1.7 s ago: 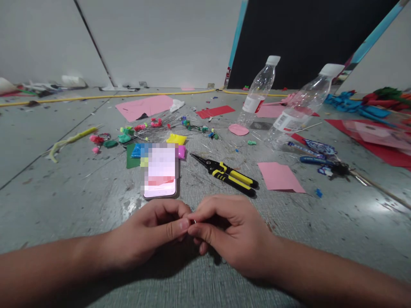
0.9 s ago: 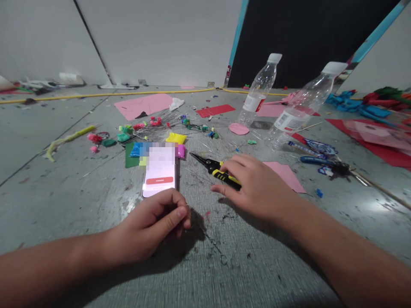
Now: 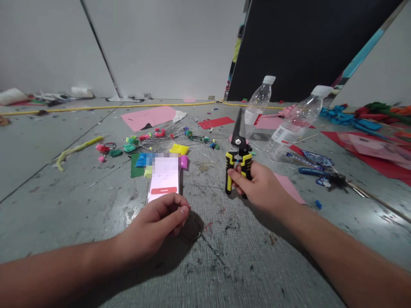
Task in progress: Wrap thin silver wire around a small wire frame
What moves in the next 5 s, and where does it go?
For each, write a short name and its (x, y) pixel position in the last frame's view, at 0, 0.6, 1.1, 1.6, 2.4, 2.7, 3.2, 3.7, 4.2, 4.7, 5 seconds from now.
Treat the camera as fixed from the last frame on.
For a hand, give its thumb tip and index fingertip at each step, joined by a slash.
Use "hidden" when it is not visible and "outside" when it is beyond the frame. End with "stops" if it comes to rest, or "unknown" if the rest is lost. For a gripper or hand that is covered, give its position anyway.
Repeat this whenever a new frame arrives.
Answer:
black and yellow pliers: (239, 156) (234, 159) (212, 191) (209, 196) (212, 196) (212, 197) (216, 193) (212, 191) (212, 201) stops
small silver wire frame: (189, 219) (187, 213) (183, 211) (177, 214) (175, 213) (174, 212) (174, 213) (176, 213) (180, 211) (175, 212) (174, 213)
left hand: (195, 209)/(186, 215) (189, 202)/(183, 214) (187, 202)/(177, 212) (179, 200)/(175, 201) (175, 197)/(168, 205) (178, 200)/(170, 207) (180, 200)/(178, 206) (182, 197)/(174, 210) (184, 201)/(179, 209) (181, 200)/(178, 208) (181, 199)/(174, 215)
right hand: (226, 169)/(233, 177) (226, 177)/(236, 180) (223, 207)/(219, 204) (223, 212)/(218, 209) (228, 208)/(221, 205) (229, 208)/(222, 206) (231, 202)/(218, 196) (229, 201)/(217, 194) (224, 217)/(216, 214) (223, 213)/(218, 211) (224, 212)/(218, 214)

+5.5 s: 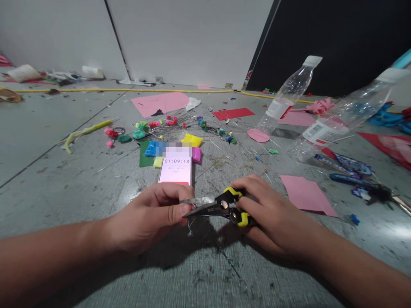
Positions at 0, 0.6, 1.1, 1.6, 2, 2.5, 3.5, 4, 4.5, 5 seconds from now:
black and yellow pliers: (232, 207) (232, 201) (231, 199) (232, 207) (233, 210) (234, 212) (230, 208) (232, 210) (233, 212) (235, 212)
left hand: (201, 208)/(186, 222) (201, 208)/(187, 216) (200, 207)/(189, 219) (200, 210)/(191, 218) (201, 212)/(191, 222) (202, 219)/(189, 229) (198, 210)/(193, 219) (192, 216)/(186, 227) (192, 221)/(185, 229) (192, 224)/(181, 238)
right hand: (239, 216)/(238, 218) (241, 208)/(239, 210) (238, 213)/(226, 205) (235, 217)/(233, 216) (234, 221)/(231, 217) (237, 220)/(234, 216) (235, 220)/(233, 220) (230, 220)/(238, 221) (236, 217)/(241, 224) (238, 216)/(238, 219)

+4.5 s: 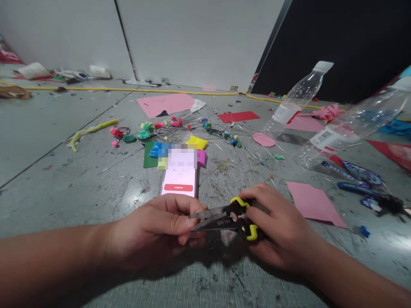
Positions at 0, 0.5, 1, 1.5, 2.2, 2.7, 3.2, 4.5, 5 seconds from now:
black and yellow pliers: (241, 218) (242, 219) (242, 218) (243, 220) (240, 204) (250, 173) (249, 168) stops
small silver wire frame: (202, 229) (202, 228) (201, 227) (200, 229) (199, 219) (197, 219) (212, 233) hidden hidden
left hand: (200, 227)/(192, 235) (201, 231)/(188, 244) (203, 223)/(188, 238) (201, 228)/(186, 242) (203, 210)/(193, 223) (198, 209)/(202, 203) (207, 235)/(202, 249) (200, 253)/(199, 265) (209, 293)/outside
right hand: (242, 223)/(247, 231) (244, 222)/(243, 225) (243, 224)/(239, 224) (245, 227)/(244, 229) (251, 212)/(245, 218) (246, 180)/(251, 184) (218, 242)/(220, 262) (183, 161)/(179, 148) (192, 165)/(185, 151)

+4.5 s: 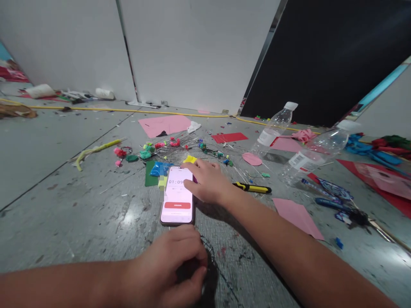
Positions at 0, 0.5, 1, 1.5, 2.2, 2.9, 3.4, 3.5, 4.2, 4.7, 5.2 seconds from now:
left hand: (200, 267)/(200, 278) (209, 303)/outside (211, 293)/(211, 306) (209, 302)/outside (207, 299)/(208, 303) (209, 298)/(204, 302) (209, 294)/(204, 292) (208, 293)/(202, 293) (199, 290)/(193, 292) (205, 295)/(195, 292) (203, 297)/(196, 306)
right hand: (183, 180)/(179, 168) (190, 183)/(184, 171) (188, 186)/(184, 171) (187, 185)/(185, 171) stops

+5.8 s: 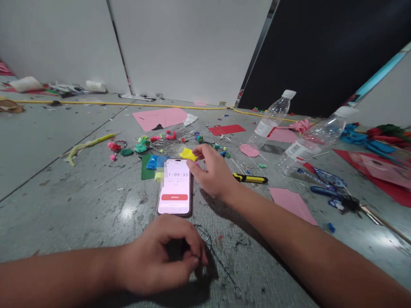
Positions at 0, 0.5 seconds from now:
small silver wire frame: (200, 265) (202, 232)
left hand: (199, 261)/(195, 269) (202, 233)/(194, 230)
right hand: (188, 161)/(189, 157) (213, 264)/(219, 248)

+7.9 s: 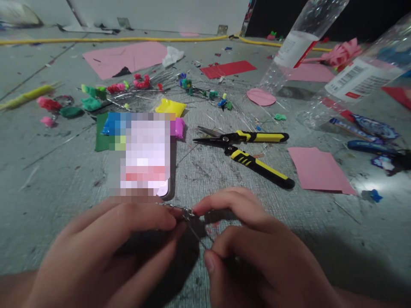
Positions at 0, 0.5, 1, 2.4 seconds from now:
small silver wire frame: (178, 211) (173, 221) (167, 218) (167, 223)
right hand: (216, 248)/(213, 273) (214, 250)/(215, 274) (211, 245)/(212, 261) (209, 237)/(207, 259)

